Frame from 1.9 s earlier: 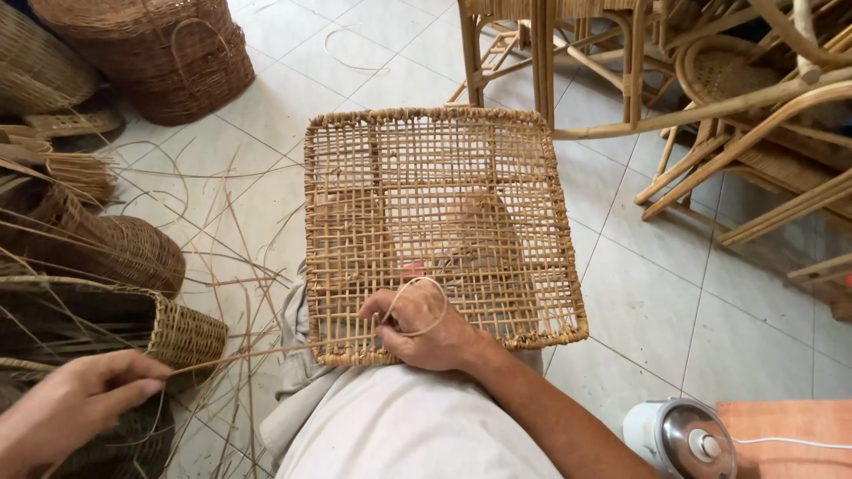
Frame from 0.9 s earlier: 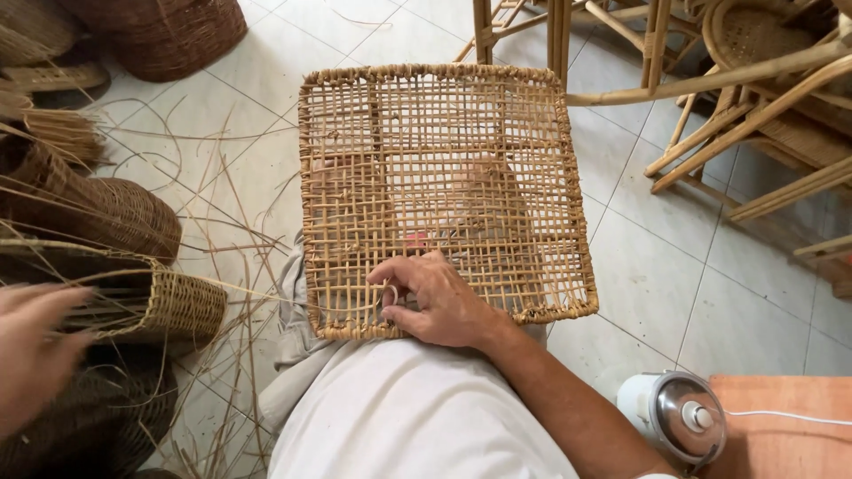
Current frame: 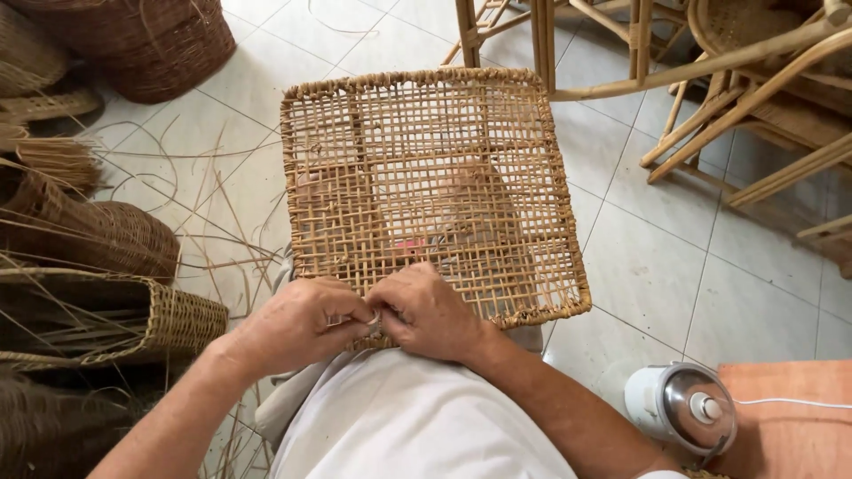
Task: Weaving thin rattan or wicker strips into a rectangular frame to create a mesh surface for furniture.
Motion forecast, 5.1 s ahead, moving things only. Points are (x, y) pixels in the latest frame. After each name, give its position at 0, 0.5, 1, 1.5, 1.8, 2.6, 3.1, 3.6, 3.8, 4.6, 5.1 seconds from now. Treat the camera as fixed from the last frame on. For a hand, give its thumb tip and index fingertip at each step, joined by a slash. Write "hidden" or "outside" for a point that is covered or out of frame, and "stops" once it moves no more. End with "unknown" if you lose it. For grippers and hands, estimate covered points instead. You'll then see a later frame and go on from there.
rectangular woven rattan mesh frame: (430, 204) (427, 210) (425, 201) (421, 202) (419, 202) (415, 198) (414, 200) (413, 201) (414, 195) stops
long thin rattan strip: (374, 319) (375, 309) (370, 304) (365, 301) (366, 295) (348, 313) (339, 306) (161, 319) (138, 322) (349, 306) (349, 306)
left hand: (363, 335)/(359, 328) (360, 311)/(359, 309) (365, 301)/(353, 307) (359, 297)/(354, 300) (358, 298)/(362, 286) (333, 330)/(328, 324) (325, 320)/(309, 319) (270, 314)/(259, 321) (252, 311)/(243, 312) (331, 308)/(318, 310) (334, 323)/(325, 314)
right hand: (378, 308)/(367, 311) (386, 311)/(387, 307) (375, 298)/(380, 300) (373, 310)/(374, 305) (373, 302)/(369, 297) (382, 303)/(359, 287) (383, 304)/(355, 297) (373, 314)/(370, 318) (369, 313)/(368, 313) (384, 296)/(374, 293) (373, 306)/(371, 300)

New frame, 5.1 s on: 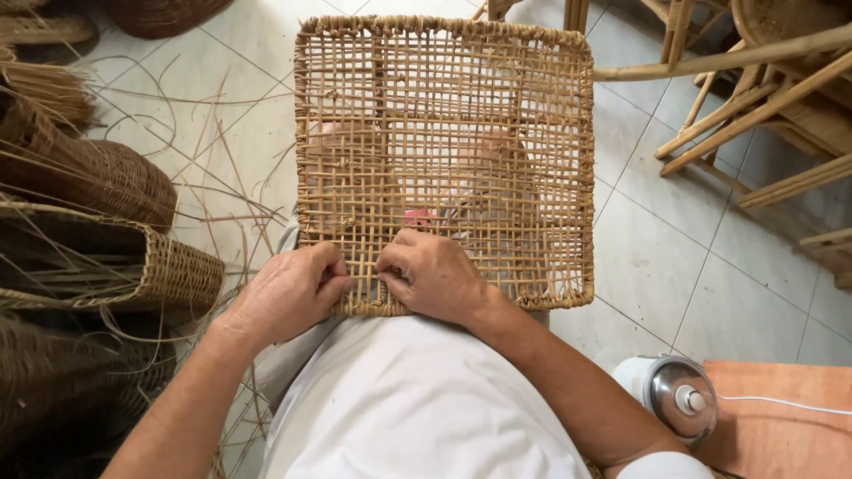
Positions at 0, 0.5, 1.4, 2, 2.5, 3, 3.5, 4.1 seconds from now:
long thin rattan strip: (362, 275) (284, 278) (254, 279) (250, 276) (318, 293) (229, 294) (162, 309) (308, 258)
left hand: (345, 291)/(336, 281) (314, 274)/(307, 289) (313, 288)/(311, 299) (319, 299)/(311, 313) (301, 301)/(306, 304) (151, 311)/(160, 304) (383, 311)/(377, 320) (140, 300)/(151, 301)
right hand: (387, 278)/(385, 271) (568, 230)/(595, 192) (494, 260)/(507, 201) (456, 280)/(455, 242) (536, 243)/(529, 216) (633, 242)/(624, 220) (400, 327)/(373, 276) (563, 228)/(539, 263)

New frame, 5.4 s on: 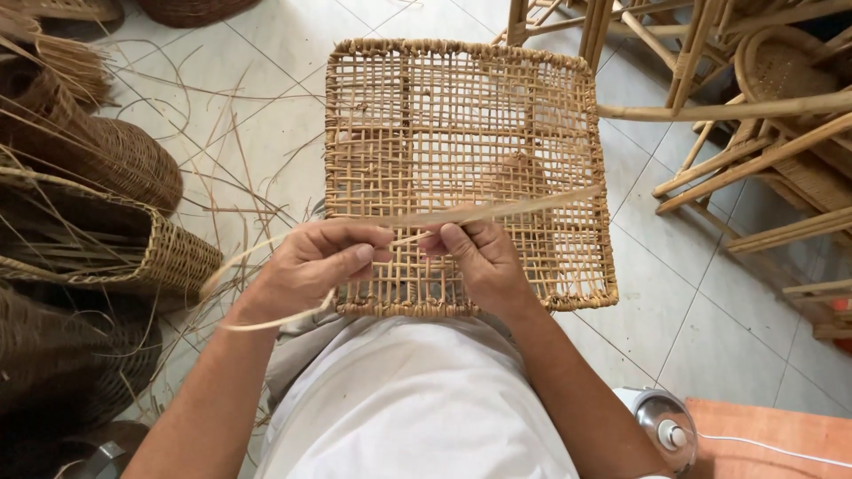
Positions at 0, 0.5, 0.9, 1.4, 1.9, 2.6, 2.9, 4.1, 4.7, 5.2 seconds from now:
long thin rattan strip: (273, 241) (199, 300) (165, 430) (350, 387) (351, 385) (338, 377) (340, 383) (183, 195) (195, 187) (200, 173)
left hand: (370, 249)/(388, 236) (373, 252)/(381, 244) (358, 304)/(368, 286) (378, 342)/(389, 319) (376, 334)/(389, 313) (378, 336)/(392, 317) (380, 338)/(388, 318) (369, 295)/(376, 276) (372, 296)/(375, 268) (377, 281)/(371, 281)
right hand: (451, 228)/(430, 228) (435, 243)/(421, 240) (436, 257)/(423, 262) (408, 260)/(396, 259) (435, 246)/(419, 241) (415, 256)/(401, 250) (388, 281)/(388, 281) (413, 282)/(407, 281) (425, 291)/(416, 287) (426, 290)/(417, 290)

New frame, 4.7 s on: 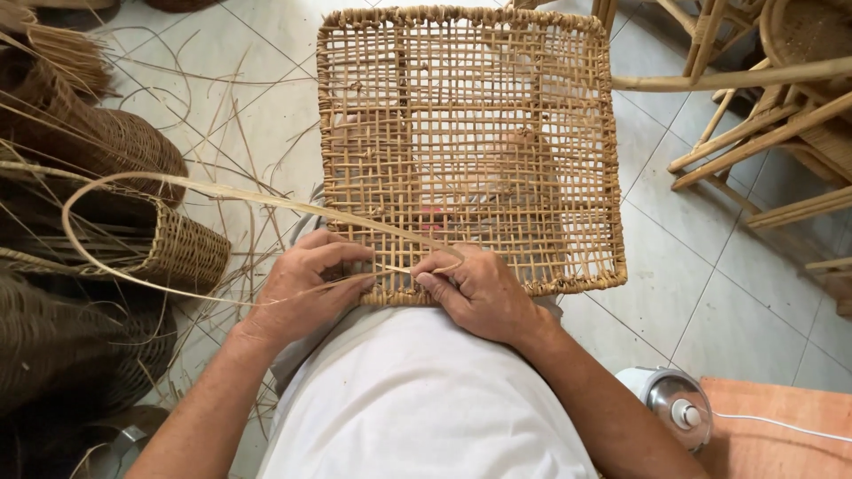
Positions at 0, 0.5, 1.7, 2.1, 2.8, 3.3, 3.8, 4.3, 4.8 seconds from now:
rectangular woven rattan mesh frame: (469, 153) (471, 154) (471, 155) (470, 154) (468, 157) (467, 158) (466, 159) (473, 170) (468, 168)
long thin rattan strip: (180, 181) (185, 166) (174, 249) (169, 291) (163, 256) (168, 215) (163, 240) (256, 250) (215, 240)
left hand: (370, 286)/(372, 258) (376, 271)/(369, 271) (379, 282)/(378, 282) (379, 300)/(393, 273) (380, 308)/(374, 269) (363, 295)/(370, 266) (371, 269)/(363, 274) (149, 236)/(164, 231) (54, 215)/(55, 249)
right hand: (423, 280)/(414, 276) (424, 279)/(416, 279) (423, 277)/(415, 284) (425, 271)/(416, 274) (422, 279)/(412, 277) (410, 274)/(403, 274) (409, 271)/(399, 274) (402, 268)/(398, 261) (364, 301)/(381, 244)

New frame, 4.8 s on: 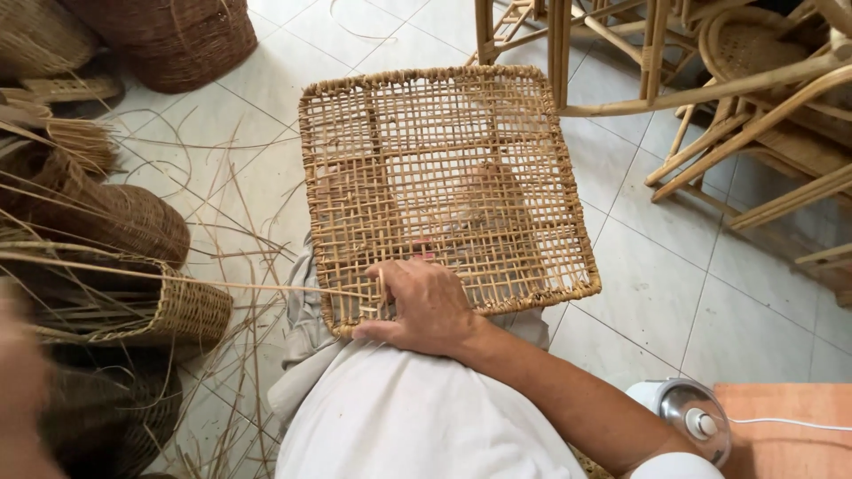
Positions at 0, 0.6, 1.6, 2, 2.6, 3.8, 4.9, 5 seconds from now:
rectangular woven rattan mesh frame: (443, 197) (450, 196) (449, 194) (449, 193) (450, 190) (437, 201) (426, 192) (428, 191)
long thin rattan strip: (213, 283) (252, 261) (345, 287) (348, 291) (205, 300) (301, 287) (306, 299) (306, 299)
left hand: (65, 273)/(65, 305) (378, 313)/(374, 305) (325, 299)/(323, 283) (325, 287)/(317, 274) (45, 307)/(42, 310) (326, 294)/(308, 266) (409, 309)/(410, 290) (411, 308)/(412, 290)
right hand: (355, 329)/(369, 274) (386, 305)/(379, 286) (382, 306)/(382, 300) (382, 306)/(383, 301) (386, 302)/(375, 293) (550, 245)/(572, 213) (468, 300)/(470, 261) (465, 297)/(472, 261)

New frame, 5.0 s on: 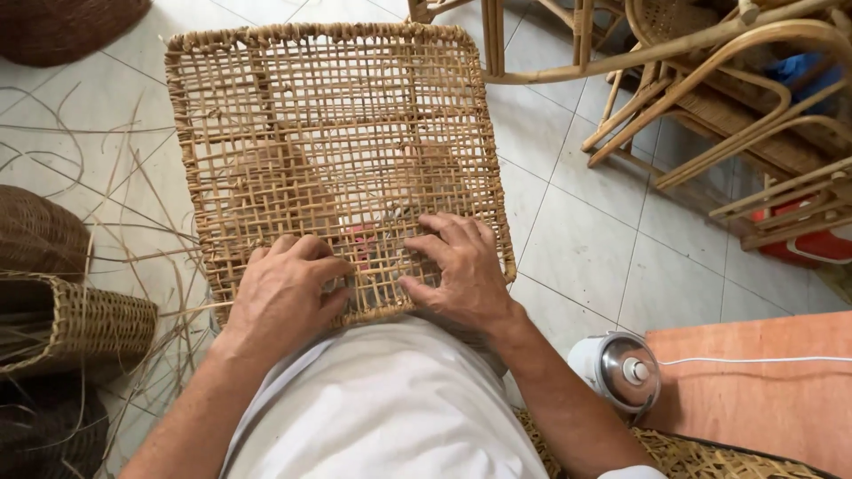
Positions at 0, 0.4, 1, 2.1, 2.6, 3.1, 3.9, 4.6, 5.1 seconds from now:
long thin rattan strip: (193, 309) (193, 309) (193, 309) (164, 319) outside outside (188, 405) (227, 449) outside
left hand: (343, 300)/(342, 280) (343, 292)/(340, 280) (312, 314)/(309, 284) (150, 324)/(177, 337) unknown
right hand: (399, 283)/(404, 244) (395, 279)/(407, 244) (471, 258)/(451, 238) (289, 304)/(257, 269) (252, 293)/(241, 302) (267, 236)/(244, 265) (268, 266)/(251, 275) (285, 262)/(260, 262) (276, 268)/(263, 274)

